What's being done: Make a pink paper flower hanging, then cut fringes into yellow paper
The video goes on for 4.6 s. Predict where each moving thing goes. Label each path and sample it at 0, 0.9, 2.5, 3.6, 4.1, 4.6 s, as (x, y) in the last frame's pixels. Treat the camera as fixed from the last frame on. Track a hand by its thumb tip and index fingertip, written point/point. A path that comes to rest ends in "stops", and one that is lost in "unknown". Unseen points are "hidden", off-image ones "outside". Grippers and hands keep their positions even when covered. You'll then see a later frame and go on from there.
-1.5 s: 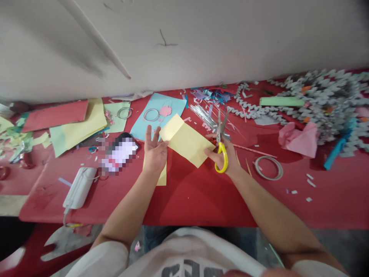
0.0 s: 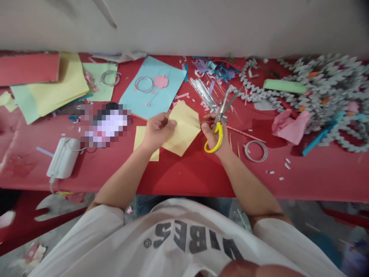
yellow-handled scissors: (218, 123) (191, 148) stops
large yellow paper piece: (182, 129) (165, 129) (166, 130) (166, 137) (166, 141) (168, 140)
left hand: (177, 121)/(174, 123) (163, 118)/(161, 108) (166, 117)/(160, 109) (173, 124)/(164, 125) (175, 127)/(167, 127) (173, 129)/(165, 127)
right hand: (202, 125)/(206, 120) (192, 161)/(184, 153) (183, 154)/(187, 155) (186, 155)/(186, 155) (189, 161)/(185, 157) (184, 157)/(187, 156)

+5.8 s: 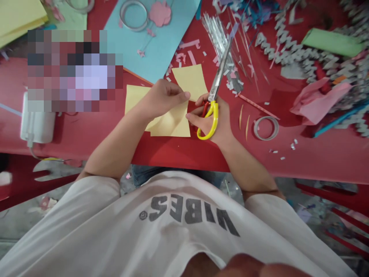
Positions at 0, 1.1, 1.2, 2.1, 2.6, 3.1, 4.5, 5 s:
yellow-handled scissors: (212, 100) (277, 69) (277, 68) (192, 111) stops
large yellow paper piece: (173, 120) (206, 85) (206, 84) outside (193, 43) (195, 35) (193, 39) (196, 40)
right hand: (183, 111)/(198, 105) (232, 78)/(253, 71) (235, 76)/(256, 70) (181, 127)/(185, 111) (180, 122)/(182, 111) (183, 114)/(185, 109) (180, 118)/(184, 113) (179, 118)/(185, 113)

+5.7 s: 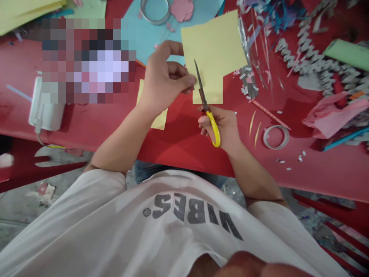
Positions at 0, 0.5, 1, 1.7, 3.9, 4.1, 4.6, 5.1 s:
yellow-handled scissors: (206, 109) (205, 109) (204, 112) (205, 112) (205, 116) stops
large yellow paper piece: (213, 48) (224, 40) (220, 45) (224, 54) (205, 65) (202, 64) (201, 67) (197, 78)
left hand: (194, 83)/(186, 59) (194, 75)/(185, 64) (192, 76)/(187, 57) (195, 81)/(193, 62) (195, 86)/(200, 69) (189, 80)/(201, 64) (188, 80)/(198, 58) (187, 83)/(190, 48)
right hand: (195, 118)/(197, 112) (194, 118)/(196, 114) (195, 127)/(194, 116) (200, 134)/(196, 114) (199, 133)/(195, 120) (199, 134)/(196, 121) (201, 134)/(197, 121) (199, 140)/(193, 119)

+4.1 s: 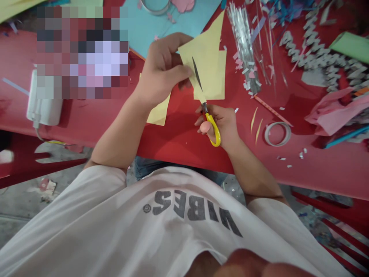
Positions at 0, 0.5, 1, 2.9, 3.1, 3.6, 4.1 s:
yellow-handled scissors: (206, 112) (207, 112) (204, 112) (204, 111) (204, 111) (237, 91) (238, 90)
large yellow paper piece: (204, 55) (203, 59) (199, 71) (201, 81) (203, 84) (193, 57) (198, 75)
thin yellow paper strip: hidden hidden hidden (192, 95) (192, 96) (189, 102) (189, 102)
left hand: (190, 72)/(203, 55) (189, 72)/(200, 49) (188, 76)/(192, 37) (195, 90)/(200, 60) (193, 92)/(198, 73) (189, 54)/(187, 59) (191, 61)/(165, 46)
right hand: (200, 129)/(197, 116) (202, 129)/(197, 117) (200, 135)/(194, 115) (197, 120)/(202, 124) (194, 120)/(199, 122) (223, 91)/(220, 93) (221, 91)/(227, 87)

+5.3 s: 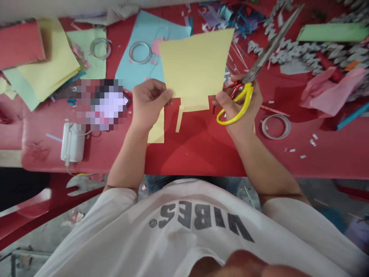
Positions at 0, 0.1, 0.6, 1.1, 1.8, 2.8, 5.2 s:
yellow-handled scissors: (247, 82) (247, 83) (215, 102) (203, 114) (205, 112) (206, 111) (208, 108)
large yellow paper piece: (195, 65) (200, 72) (159, 57) (155, 53) (165, 60) (170, 60) (173, 68)
left hand: (176, 89)/(167, 96) (178, 93)/(169, 99) (152, 74)/(151, 93) (147, 73)/(146, 91) (156, 77)/(154, 94) (158, 79)/(156, 94) (166, 81)/(164, 95)
right hand: (218, 90)/(233, 80) (217, 93)/(234, 82) (214, 111)/(205, 98) (195, 125)/(194, 116) (195, 121)/(196, 116) (195, 121)/(195, 115) (199, 121)/(199, 114)

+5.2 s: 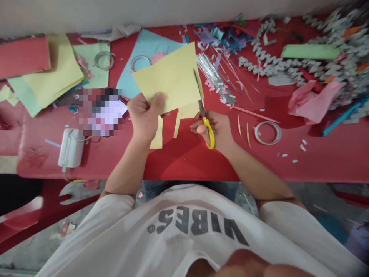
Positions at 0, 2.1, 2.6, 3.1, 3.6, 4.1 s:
yellow-handled scissors: (204, 115) (210, 114) (210, 114) (209, 118) (198, 125) (199, 125)
large yellow paper piece: (171, 80) (179, 85) (176, 85) (164, 72) (154, 67) (159, 69)
left hand: (165, 91)/(163, 103) (171, 100)/(168, 110) (169, 97)/(165, 109) (158, 87)/(157, 99) (148, 84)/(146, 96) (152, 86)/(150, 98)
right hand: (195, 128)/(195, 121) (196, 121)/(200, 123) (199, 120)/(200, 123) (206, 133)/(197, 123) (194, 141)/(191, 130) (195, 139)/(191, 129)

